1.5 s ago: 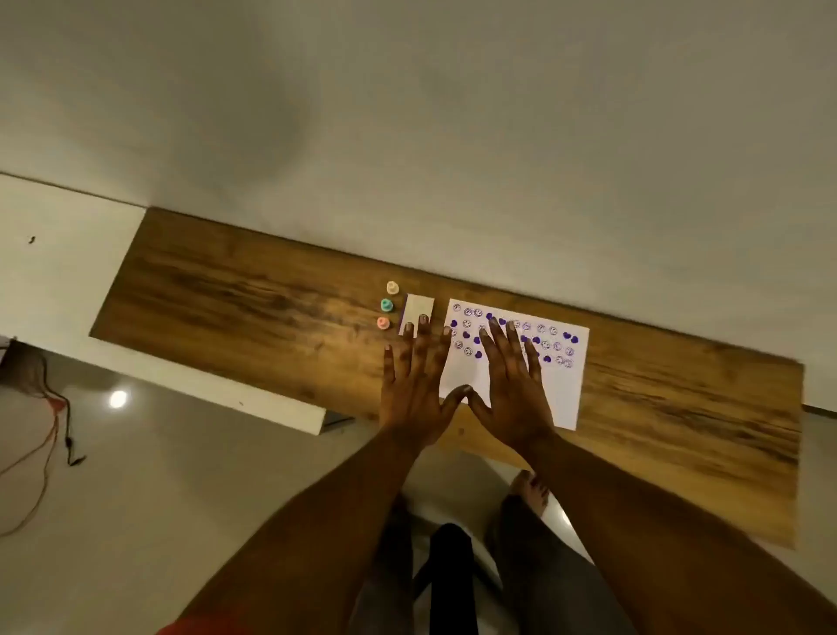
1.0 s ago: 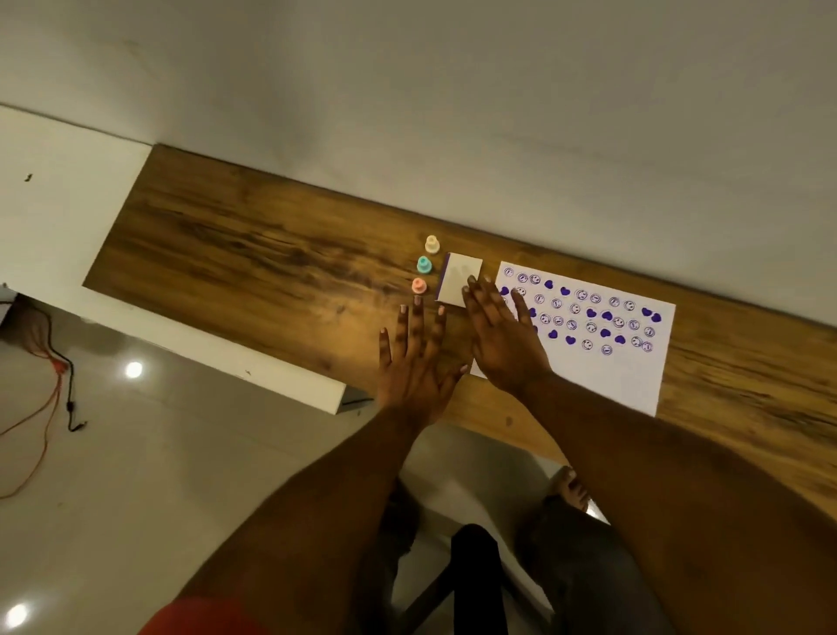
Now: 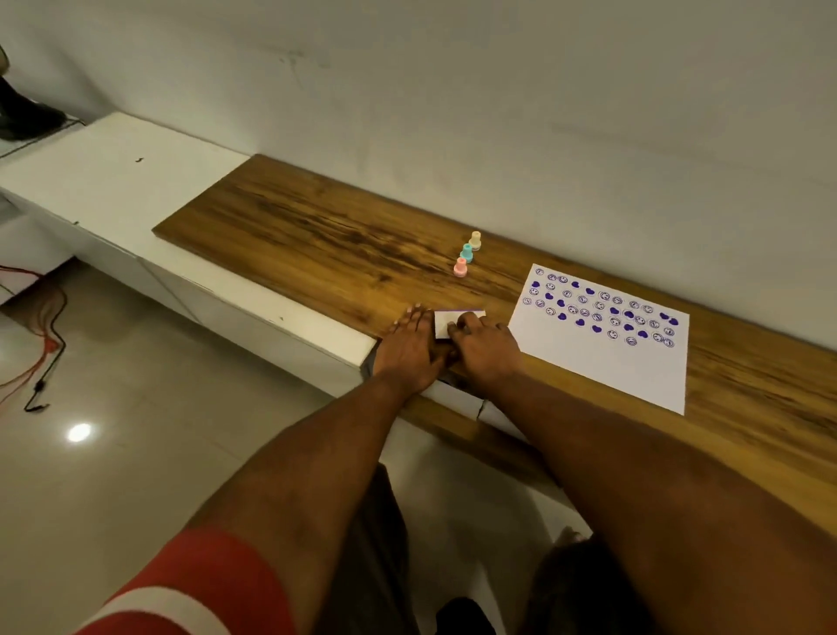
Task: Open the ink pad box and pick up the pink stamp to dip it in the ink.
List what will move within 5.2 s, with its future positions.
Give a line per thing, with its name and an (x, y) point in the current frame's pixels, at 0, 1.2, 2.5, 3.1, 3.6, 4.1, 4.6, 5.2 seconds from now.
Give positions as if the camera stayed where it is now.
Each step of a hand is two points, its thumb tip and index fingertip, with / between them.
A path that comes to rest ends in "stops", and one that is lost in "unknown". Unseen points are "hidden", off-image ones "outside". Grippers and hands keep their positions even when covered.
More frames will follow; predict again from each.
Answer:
purple ink pad box with white lid: (456, 322) (442, 316) (399, 295) (399, 295) (399, 295) (399, 295) (399, 295) (428, 311)
pink stamp: (460, 267) (460, 267) (459, 257) (407, 284) (405, 297) (414, 296) (422, 290) (459, 311)
left hand: (453, 347)/(427, 306) (444, 339)/(423, 295) (441, 328)/(410, 277) (401, 314)/(384, 286) (399, 305)/(399, 301) (405, 306)/(404, 298) (407, 305)/(405, 301) (437, 318)/(425, 285)
right hand: (453, 362)/(452, 325) (460, 289)/(456, 294) (455, 258)/(459, 250) (404, 278)/(404, 277) (400, 294)/(400, 289) (409, 291)/(410, 290) (419, 287)/(419, 281) (456, 312)/(456, 302)

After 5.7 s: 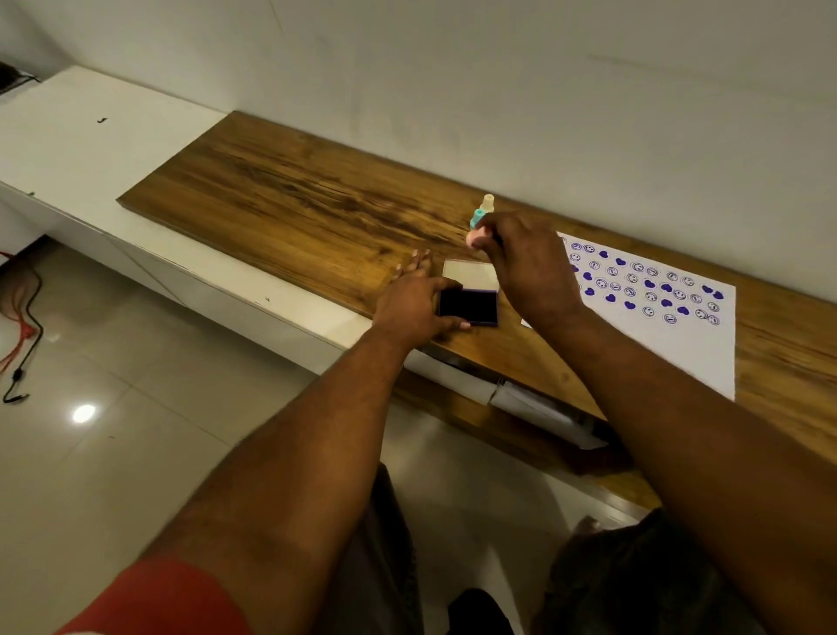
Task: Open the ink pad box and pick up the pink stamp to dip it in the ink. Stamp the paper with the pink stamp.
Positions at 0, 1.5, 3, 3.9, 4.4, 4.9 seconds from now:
pink stamp: (476, 237) (719, 314) (693, 328) (644, 276) (444, 268) (426, 278)
left hand: (465, 321)/(454, 279) (679, 349)/(646, 288) (684, 358)/(644, 298) (596, 286)/(555, 240) (435, 289)/(418, 269) (429, 294)/(420, 280)
right hand: (480, 238)/(483, 230) (712, 314)/(715, 312) (689, 330)/(691, 319) (640, 270)/(636, 271) (444, 267)/(445, 257) (426, 277)/(426, 272)

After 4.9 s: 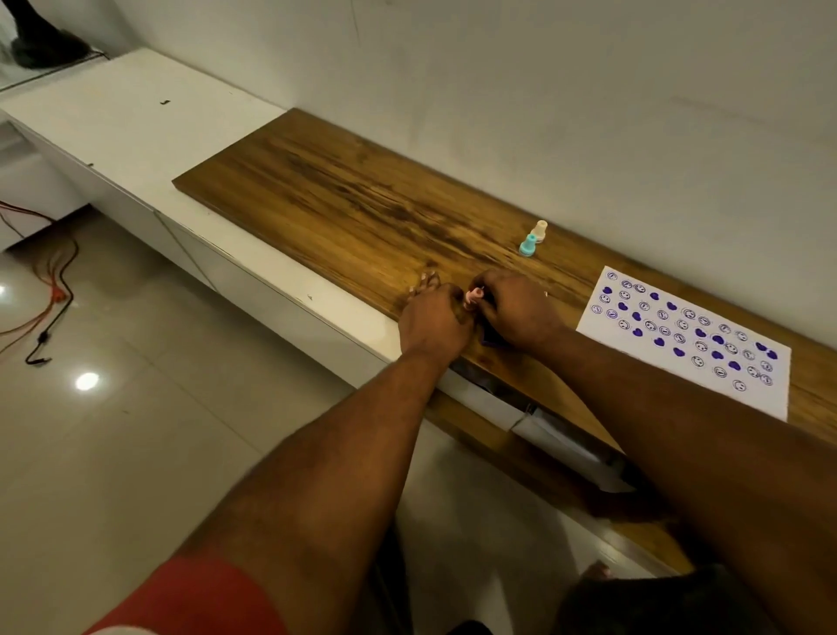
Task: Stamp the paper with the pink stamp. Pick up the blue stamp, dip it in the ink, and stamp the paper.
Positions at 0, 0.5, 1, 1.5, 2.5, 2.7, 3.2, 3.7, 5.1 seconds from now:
purple ink pad box with white lid: (492, 335) (492, 335) (492, 335) (492, 335) (492, 335) (492, 335) (492, 335) (492, 335) (513, 315)
pink stamp: (473, 296) (473, 297) (472, 278) stops
blue stamp: (528, 245) (528, 245) (528, 245) (524, 246) (424, 282) (433, 300) (462, 300) (463, 298) (527, 327)
left hand: (473, 313)/(464, 296) (471, 311)/(463, 298) (470, 301)/(461, 295) (473, 304)/(453, 281) (432, 292)/(412, 276) (433, 304)/(422, 289) (457, 311)/(454, 296) (460, 309)/(454, 296) (516, 338)/(497, 302)
right hand: (472, 295)/(472, 289) (472, 297)/(474, 293) (474, 276)/(479, 273) (504, 240)/(524, 224) (429, 279)/(434, 278) (439, 296)/(443, 291) (459, 297)/(467, 292) (468, 293)/(464, 288) (531, 327)/(531, 316)

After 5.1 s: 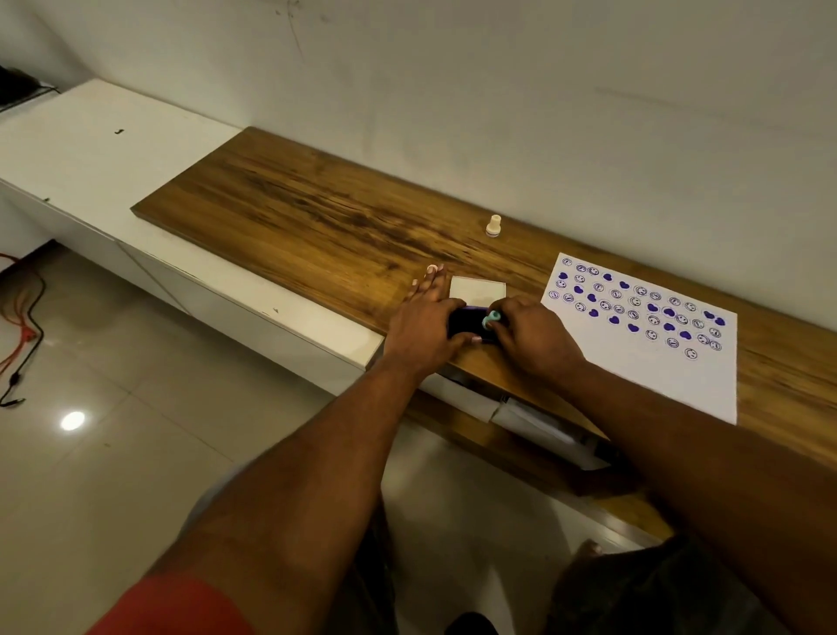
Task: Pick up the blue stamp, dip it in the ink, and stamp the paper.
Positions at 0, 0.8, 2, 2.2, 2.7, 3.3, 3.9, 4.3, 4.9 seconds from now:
blue stamp: (492, 319) (479, 316) (741, 350) (734, 349) (741, 329) (716, 351) (759, 342) (764, 340) (537, 295)
left hand: (479, 331)/(460, 298) (475, 333)/(460, 298) (711, 377)/(673, 321) (708, 379)/(664, 325) (697, 384)/(657, 329) (698, 381)/(656, 326) (698, 382)/(657, 327) (702, 376)/(658, 322) (500, 331)/(480, 302)
right hand: (491, 319)/(492, 308) (481, 321)/(482, 306) (738, 356)/(739, 348) (731, 354)/(735, 344) (735, 330)/(737, 325) (713, 354)/(720, 344) (748, 344)/(748, 342) (759, 337)/(749, 341) (531, 296)/(539, 283)

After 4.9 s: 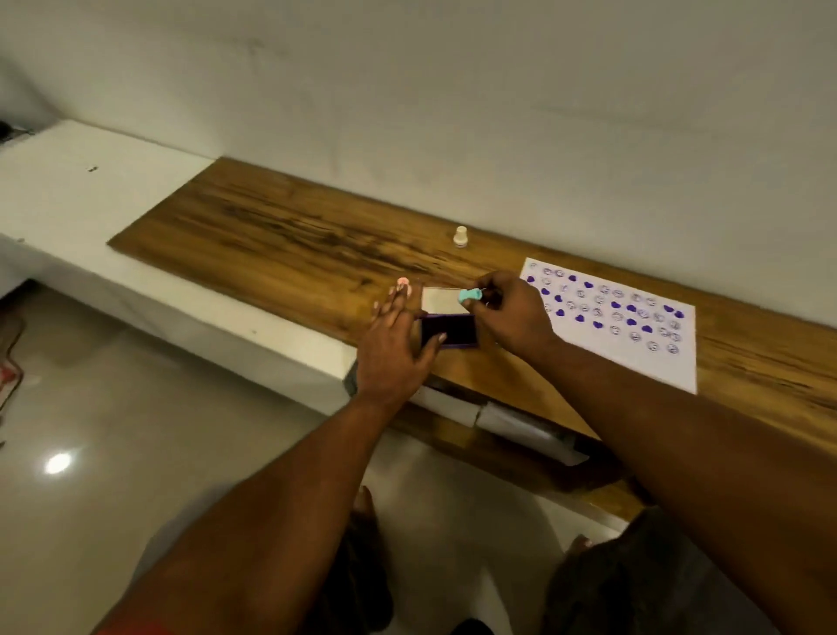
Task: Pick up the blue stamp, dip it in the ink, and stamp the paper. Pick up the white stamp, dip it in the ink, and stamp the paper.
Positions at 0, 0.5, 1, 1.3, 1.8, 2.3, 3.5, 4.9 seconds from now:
purple ink pad box with white lid: (447, 318) (447, 318) (447, 318) (447, 318) (447, 318) (447, 318) (447, 318) (419, 317)
blue stamp: (469, 296) (383, 305) (376, 312) (378, 313) (375, 311) (354, 291) stops
white stamp: (460, 237) (460, 237) (460, 237) (460, 237) (460, 237) (460, 237) (387, 310) (443, 316)
left hand: (440, 333)/(420, 308) (381, 319)/(364, 304) (381, 324)/(362, 310) (382, 322)/(363, 310) (376, 323)/(360, 311) (359, 299)/(341, 287) (380, 317)/(365, 296) (429, 340)/(400, 295)
right hand: (463, 297)/(472, 284) (382, 313)/(382, 297) (377, 315)/(374, 298) (374, 311)/(374, 298) (364, 315)/(376, 303) (428, 259)/(441, 236) (383, 306)/(390, 297) (434, 318)/(438, 306)

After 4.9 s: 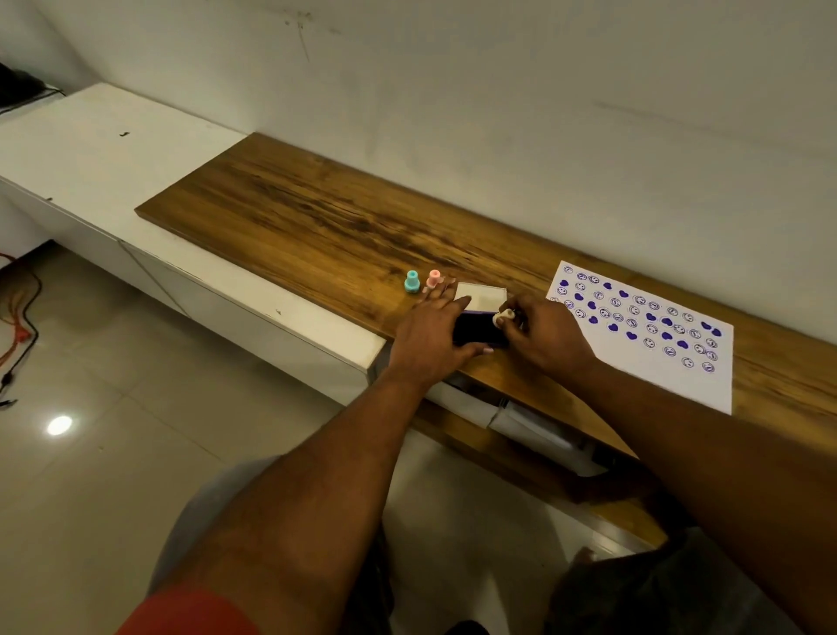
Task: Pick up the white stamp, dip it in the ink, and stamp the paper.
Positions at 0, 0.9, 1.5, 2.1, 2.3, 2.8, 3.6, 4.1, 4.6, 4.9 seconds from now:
white stamp: (504, 318) (494, 316) (495, 314) (686, 336) (748, 357) (766, 373) (600, 309) (572, 301) stops
left hand: (492, 341)/(464, 291) (496, 336)/(475, 303) (495, 333)/(472, 299) (571, 340)/(541, 296) (634, 359)/(605, 312) (717, 397)/(682, 340) (600, 346)/(552, 303) (584, 350)/(540, 308) (576, 351)/(544, 318) (583, 348)/(544, 316)
right hand: (499, 318)/(503, 307) (497, 326)/(498, 311) (496, 319)/(495, 309) (673, 337)/(676, 332) (735, 358)/(738, 356) (753, 375)/(757, 369) (594, 308)/(592, 302) (567, 302)/(568, 298) (561, 313)/(564, 304) (558, 307)/(563, 301)

